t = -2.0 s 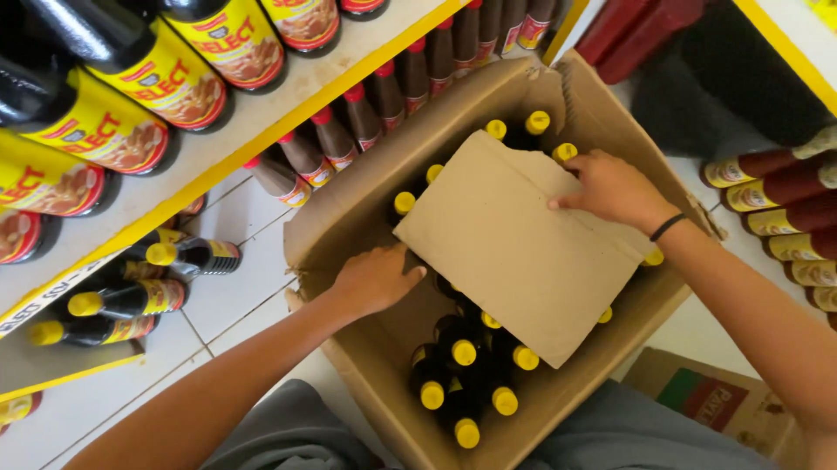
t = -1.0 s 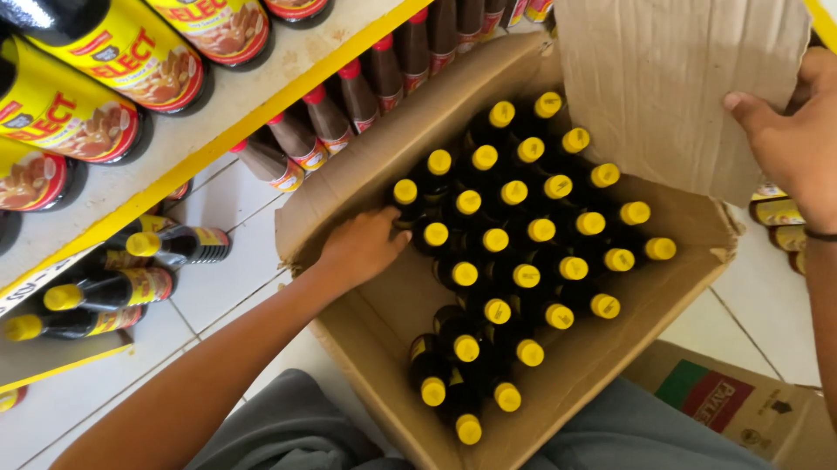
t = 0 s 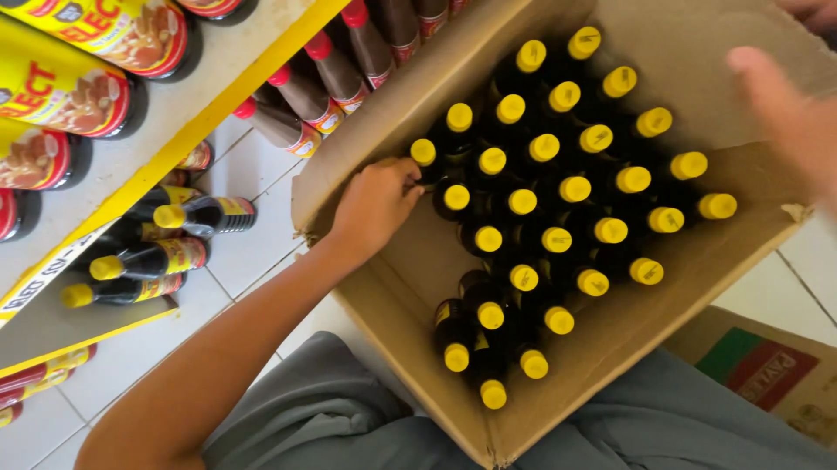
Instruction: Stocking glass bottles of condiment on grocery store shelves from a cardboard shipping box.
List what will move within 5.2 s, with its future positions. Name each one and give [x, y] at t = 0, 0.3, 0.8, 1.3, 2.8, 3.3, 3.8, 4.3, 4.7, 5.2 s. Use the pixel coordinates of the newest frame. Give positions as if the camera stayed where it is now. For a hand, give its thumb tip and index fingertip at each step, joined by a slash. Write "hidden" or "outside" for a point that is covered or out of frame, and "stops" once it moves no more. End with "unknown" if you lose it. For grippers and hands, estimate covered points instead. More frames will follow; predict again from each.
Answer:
yellow-capped soy sauce bottle: [452, 201] [440, 191] [426, 191] [336, 54] hidden hidden outside outside outside outside
left hand: [419, 190]/[414, 177] [420, 203]/[424, 180] [422, 227]/[417, 161] [349, 146]/[268, 3] outside outside outside outside outside outside
right hand: [700, 118]/[708, 86] [454, 197]/[449, 164] [430, 189]/[422, 156] [395, 141]/[374, 41] unknown

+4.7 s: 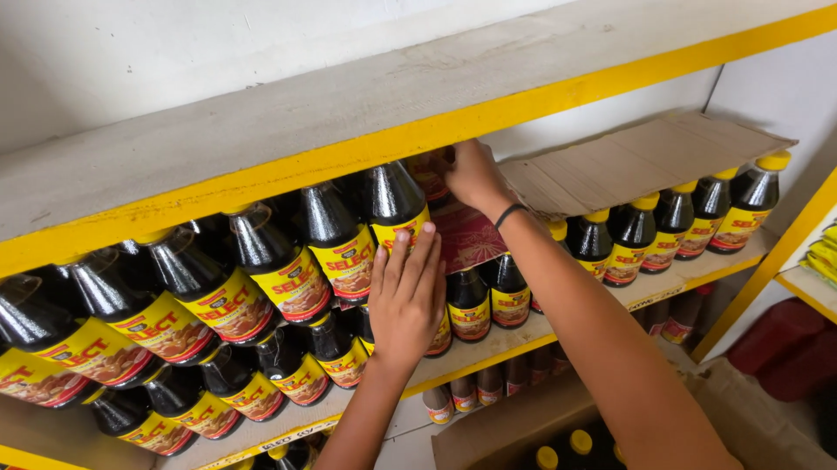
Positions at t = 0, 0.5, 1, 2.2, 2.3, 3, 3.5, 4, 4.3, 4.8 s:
open cardboard box: [562, 428] [562, 428] [562, 428] [562, 428] [562, 428] [562, 428] [562, 428] [562, 428] [562, 428] outside
yellow-capped soy sauce bottle: hidden hidden hidden [549, 446] [551, 448] [568, 420] [580, 387] [647, 401] [660, 425] outside
left hand: [438, 268]/[435, 237] [438, 268]/[435, 237] [436, 270]/[439, 237] [543, 458]/[540, 431] [537, 455]/[538, 430] outside/[561, 416] [583, 440]/[558, 381] [494, 436]/[501, 415] [491, 416]/[500, 390] outside
right hand: [439, 162]/[441, 145] [428, 170]/[438, 146] [451, 167]/[455, 144] [548, 466]/[549, 432] [551, 462]/[549, 431] [627, 409]/[623, 386] [590, 438]/[580, 397] [657, 442]/[649, 400] outside/[662, 419] outside/[725, 457]

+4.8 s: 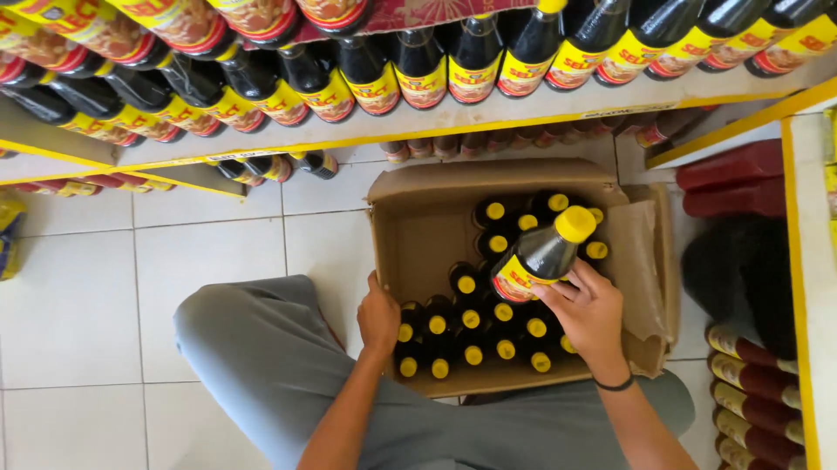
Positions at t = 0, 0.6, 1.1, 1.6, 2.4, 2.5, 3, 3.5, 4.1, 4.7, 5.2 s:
open cardboard box: [504, 277] [506, 249] [489, 257] stops
yellow-capped soy sauce bottle: [540, 257] [551, 254] [522, 215] [505, 173] [455, 199] [453, 196] [468, 179] [476, 141] outside outside outside
left hand: [386, 287]/[374, 269] [383, 252]/[372, 238] [452, 217]/[452, 174] [483, 204]/[493, 149] [445, 237]/[448, 179] [444, 237]/[444, 182] [449, 220]/[451, 169] [454, 178]/[448, 118] outside outside outside
right hand: [540, 284]/[552, 248] [547, 286]/[559, 252] [527, 245]/[538, 207] [507, 205]/[511, 175] [468, 228]/[477, 197] [462, 232]/[473, 204] [471, 211]/[481, 187] [473, 179]/[486, 139] outside outside outside

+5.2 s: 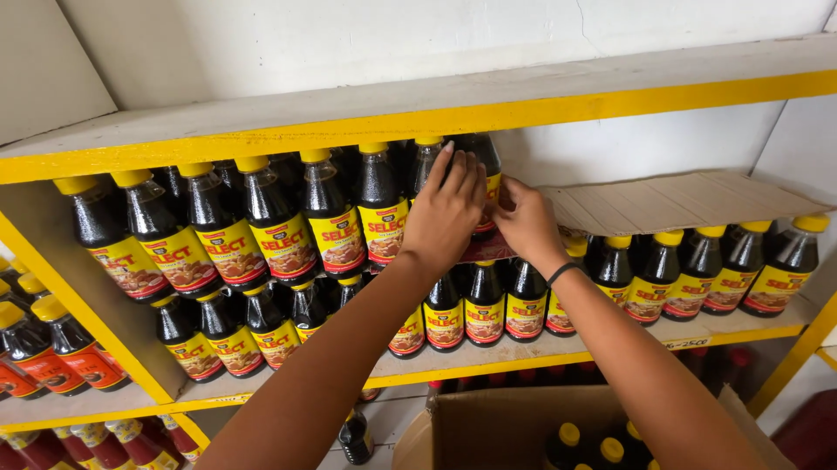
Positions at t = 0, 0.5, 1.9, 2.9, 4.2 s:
left hand: [469, 203]/[477, 160] [475, 238]/[478, 198] [513, 360]/[516, 314] outside outside/[524, 464]
right hand: [488, 204]/[488, 179] [487, 206]/[493, 185] [564, 310]/[559, 277] outside outside

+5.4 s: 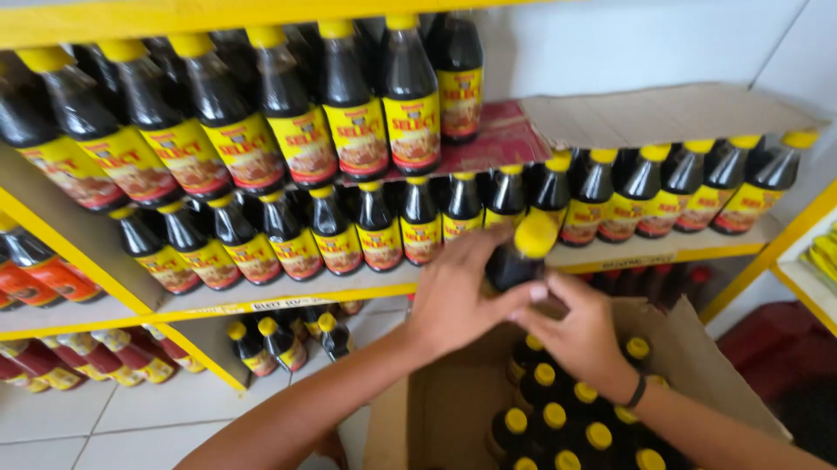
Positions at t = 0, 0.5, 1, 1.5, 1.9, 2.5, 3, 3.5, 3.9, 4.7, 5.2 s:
yellow-capped soy sauce bottle: [519, 257] [497, 103] [482, 87] [479, 81] [482, 80] [479, 85] [456, 113] stops
yellow-capped soy sauce bottle: [509, 428] [509, 428] [509, 428] [509, 428] [509, 428] [509, 428] [509, 428] [509, 428] [489, 455] [484, 457] [482, 431]
left hand: [536, 292]/[504, 228] [451, 130]/[456, 69] [465, 133]/[464, 48] [473, 143]/[487, 35] [474, 145]/[498, 38] [476, 154]/[502, 48] [523, 310]/[556, 273] [500, 445]/[517, 411] outside/[485, 454] outside/[485, 444] outside/[482, 406]
right hand: [514, 314]/[522, 283] [489, 143]/[497, 125] [481, 113]/[489, 81] [475, 134]/[483, 109] [478, 131]/[489, 108] [497, 140]/[518, 106] [533, 325]/[536, 303] [514, 447]/[517, 431] outside/[503, 439] outside/[497, 445] [497, 442]/[490, 396]

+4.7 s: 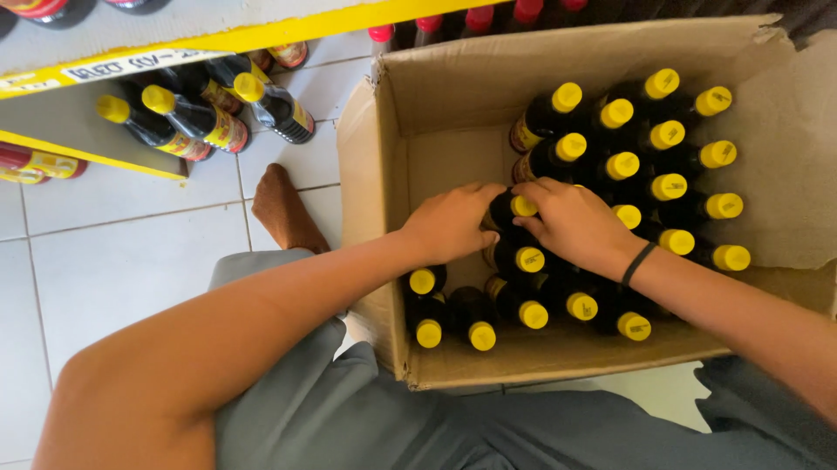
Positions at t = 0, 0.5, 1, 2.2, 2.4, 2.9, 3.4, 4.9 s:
yellow-capped soy sauce bottle: [510, 211] [534, 187] [514, 158] hidden hidden hidden hidden hidden
left hand: [495, 240]/[502, 192] [505, 227]/[505, 148] [517, 177]/[475, 139] outside unknown
right hand: [521, 223]/[519, 192] [532, 194]/[527, 134] [515, 206]/[525, 154] outside unknown

